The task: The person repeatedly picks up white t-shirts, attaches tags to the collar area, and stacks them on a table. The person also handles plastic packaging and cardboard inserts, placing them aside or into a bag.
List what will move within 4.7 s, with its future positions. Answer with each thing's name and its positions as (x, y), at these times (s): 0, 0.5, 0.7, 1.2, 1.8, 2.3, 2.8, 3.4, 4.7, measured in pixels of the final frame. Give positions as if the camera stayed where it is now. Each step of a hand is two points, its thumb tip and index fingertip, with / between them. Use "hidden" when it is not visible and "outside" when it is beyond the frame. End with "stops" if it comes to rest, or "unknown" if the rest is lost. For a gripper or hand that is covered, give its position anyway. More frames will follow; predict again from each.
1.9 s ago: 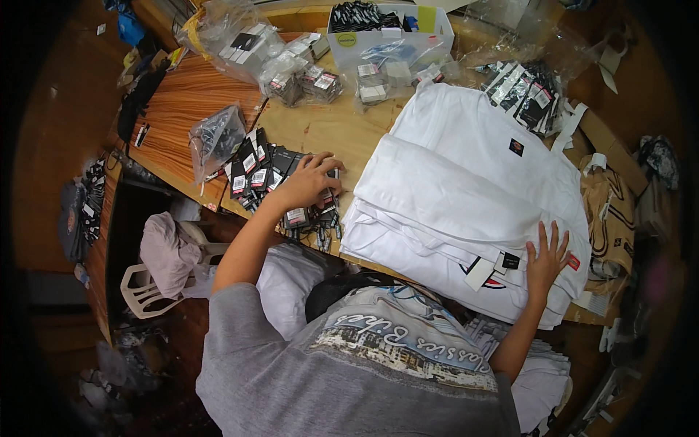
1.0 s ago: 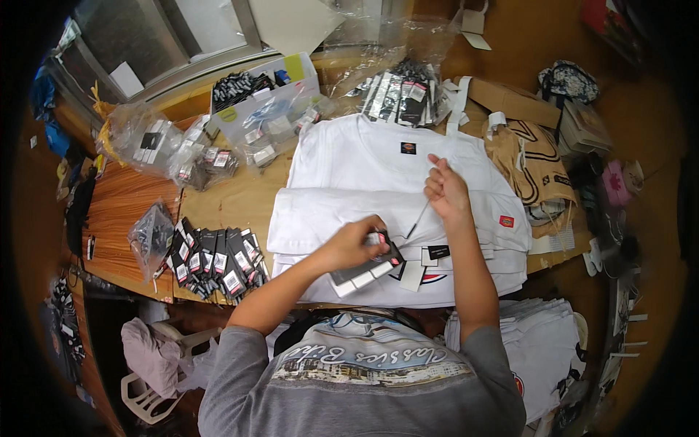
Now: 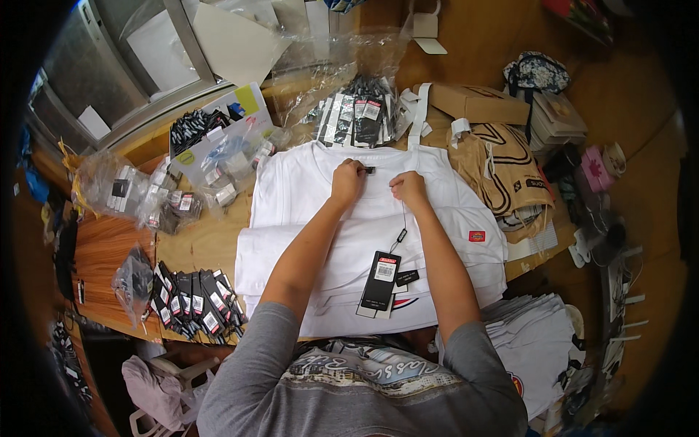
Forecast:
black hang tag set with string: (380, 283) (381, 279) (383, 280) (385, 269) stops
left hand: (361, 172)/(361, 168) (363, 179)/(361, 176) (362, 181)/(361, 178) (353, 184)/(354, 188) (356, 189)/(357, 192) (357, 192)/(354, 197) (355, 192)/(352, 195) (353, 188)/(352, 190) (355, 199)/(353, 194)
right hand: (391, 184)/(391, 183) (375, 174)/(376, 173) (368, 181)/(369, 182) (367, 191)/(367, 192) (364, 194)/(362, 192) (363, 194)/(361, 193) (362, 200)/(361, 197) (362, 192)/(361, 190) (361, 197)/(365, 197)

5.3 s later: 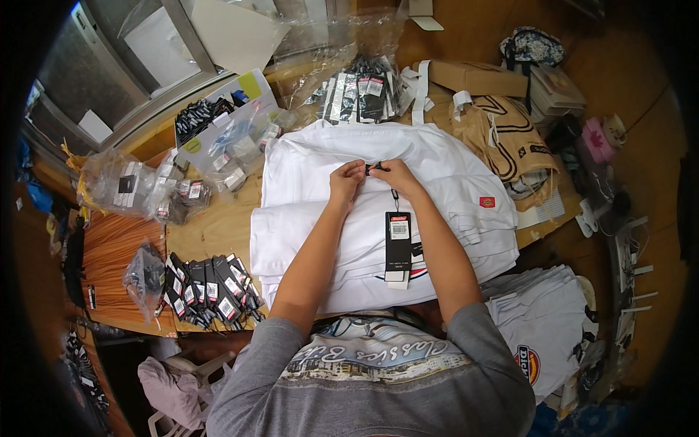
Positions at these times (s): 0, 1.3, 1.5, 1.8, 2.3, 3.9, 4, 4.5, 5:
black hang tag set with string: (398, 243) (395, 242) (394, 242) (388, 241) (386, 240) (385, 237) (387, 213) stops
left hand: (363, 172)/(361, 163) (365, 176)/(366, 175) (364, 175)/(364, 173) (367, 173)/(368, 173) (362, 168)/(364, 167) (362, 171)/(364, 173) (356, 168)/(356, 166) (374, 174)/(375, 169) (382, 178)/(377, 168)
right hand: (371, 173)/(372, 174) (372, 161)/(373, 165) (367, 163)/(370, 168) (373, 156)/(374, 163) (369, 165)/(370, 172) (381, 161)/(381, 165) (382, 159)/(383, 159) (391, 180)/(390, 172) (395, 184)/(392, 176)

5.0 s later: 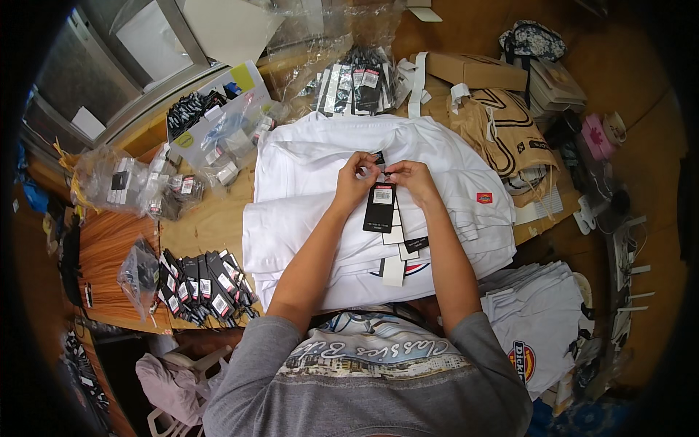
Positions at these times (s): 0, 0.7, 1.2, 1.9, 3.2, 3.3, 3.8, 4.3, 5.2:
white t-shirt with red sleeve patch: (369, 186) (369, 186) (369, 186) (357, 176) (369, 195) (369, 196) (366, 187) (378, 209) (351, 179)
black hang tag set with string: (379, 209) (379, 210) (375, 210) (376, 206) (380, 259) (375, 258) (398, 263) stops
left hand: (378, 172)/(372, 162) (380, 179)/(378, 171) (370, 175)/(365, 152) (278, 147)/(283, 140) (380, 267)/(381, 250) (371, 267)/(375, 254) (306, 186)/(310, 192) (268, 221)/(277, 211) (269, 150)/(264, 135)
right hand: (391, 177)/(387, 170) (389, 181)/(390, 172) (395, 175)/(389, 167) (433, 134)/(429, 130) (415, 173)/(419, 150) (414, 175)/(417, 149) (413, 154)/(416, 140) (492, 190)/(485, 182) (422, 136)/(407, 119)

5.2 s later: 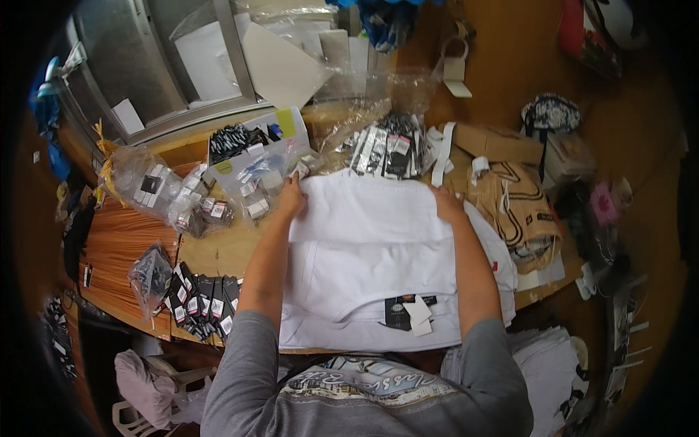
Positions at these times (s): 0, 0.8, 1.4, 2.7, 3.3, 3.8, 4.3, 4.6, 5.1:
white t-shirt with red sleeve patch: (371, 235) (377, 270) (385, 279) stops
white t-shirt with black neck label: hidden (378, 211) (378, 211) (378, 211) (378, 211) (383, 221) (396, 227) stops
black hang tag set with string: hidden hidden (229, 317) (244, 307) (313, 276) (381, 295) stops
left hand: (301, 195)/(298, 179) (278, 306)/(290, 298) (257, 337)/(251, 336) (243, 268)/(239, 256) (319, 249)/(323, 243) (404, 224)/(406, 223) (399, 212)/(397, 210) stops
right hand: (442, 203)/(431, 186) (507, 267)/(508, 265) (459, 283)/(456, 276) (277, 278)/(271, 255) (379, 246)/(375, 241) (447, 202)/(444, 208) (421, 208)/(421, 208) (413, 208)/(415, 207) (400, 216)/(400, 219)

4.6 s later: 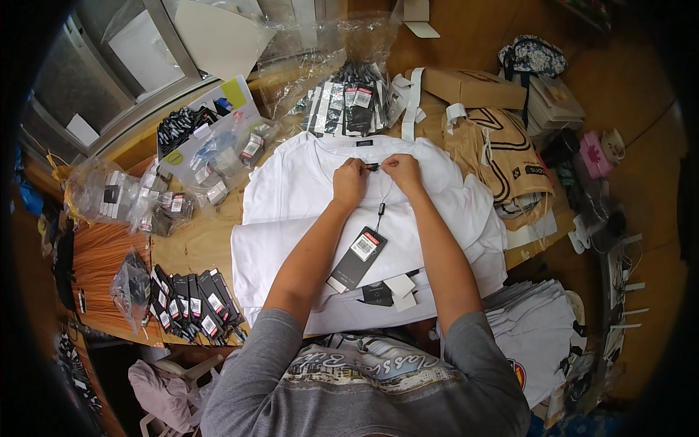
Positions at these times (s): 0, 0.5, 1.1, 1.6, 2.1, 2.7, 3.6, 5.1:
white t-shirt with black neck label: (366, 191) (366, 188) (362, 188) (362, 188) (362, 188) (362, 188) (359, 185) (356, 233)
left hand: (366, 170)/(364, 167) (365, 170)/(365, 166) (351, 189)/(351, 187) (368, 187)/(366, 185) (370, 191)/(369, 189) (369, 192)/(368, 190) (309, 156)/(305, 156) (190, 296)/(192, 291)
right hand: (384, 165)/(386, 164) (370, 176)/(370, 179) (371, 204)/(377, 202) (378, 202)/(381, 190) (378, 203)/(386, 190) (378, 204)/(386, 191) (413, 159)/(409, 152) (476, 245)/(470, 216)

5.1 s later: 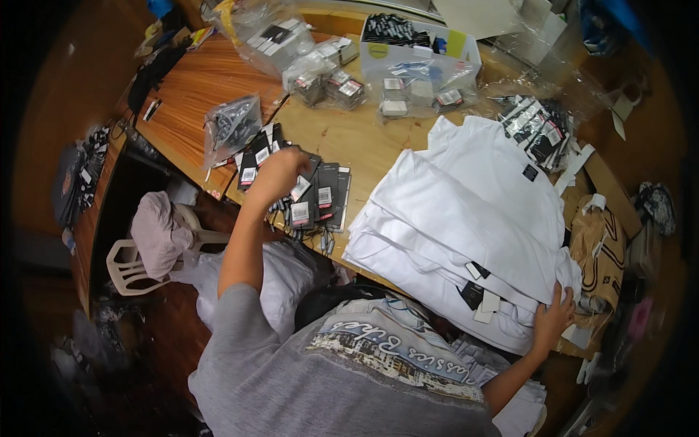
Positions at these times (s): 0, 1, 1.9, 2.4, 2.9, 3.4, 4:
white t-shirt with black neck label: (497, 169) (497, 169) (497, 169) (497, 169) (497, 169) (495, 182) (499, 189)
black hang tag set with string: (325, 194) (326, 192) (448, 262) (466, 264) (466, 259) stops
left hand: (303, 174)/(310, 171) (327, 237)/(336, 236) (514, 212)/(512, 208) (524, 225)/(525, 214) (524, 234)/(520, 231) (521, 188)/(522, 179) (516, 183)/(515, 178)
right hand: (549, 308)/(561, 284) (425, 254)/(412, 238) (504, 228)/(513, 205) (537, 228)/(518, 231) (570, 205)/(564, 196) (527, 206)/(528, 208) (532, 189)/(533, 192)

